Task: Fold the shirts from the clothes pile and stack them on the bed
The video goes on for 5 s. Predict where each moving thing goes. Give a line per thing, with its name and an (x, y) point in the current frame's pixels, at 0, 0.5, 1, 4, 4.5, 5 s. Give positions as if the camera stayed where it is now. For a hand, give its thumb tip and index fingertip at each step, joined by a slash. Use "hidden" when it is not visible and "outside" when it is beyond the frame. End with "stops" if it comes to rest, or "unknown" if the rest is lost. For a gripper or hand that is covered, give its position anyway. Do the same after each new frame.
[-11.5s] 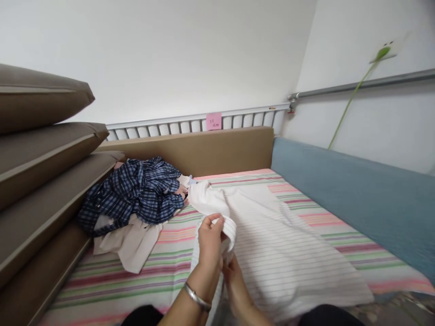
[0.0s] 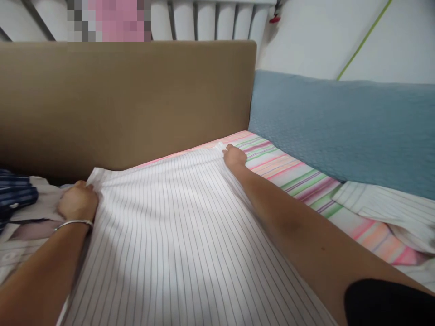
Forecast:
white pinstriped shirt: (187, 263) (180, 264) (182, 262) outside outside outside
left hand: (93, 186)/(88, 191) (91, 173)/(80, 173) (89, 172)/(80, 175) unknown
right hand: (225, 150)/(227, 150) (221, 143)/(221, 142) (225, 142)/(224, 141) unknown

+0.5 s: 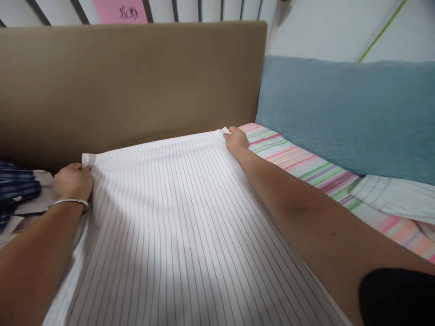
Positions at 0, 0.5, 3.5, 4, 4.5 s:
white pinstriped shirt: (184, 258) (186, 256) outside outside outside

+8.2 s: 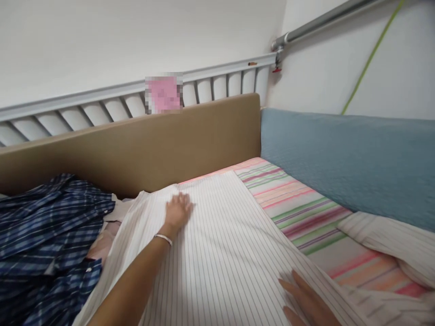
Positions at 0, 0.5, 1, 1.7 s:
white pinstriped shirt: (217, 272) (214, 272) (243, 270) (248, 285)
left hand: (188, 204)/(184, 195) (200, 202)/(195, 193) (253, 194)/(253, 188) (281, 217)/(261, 202)

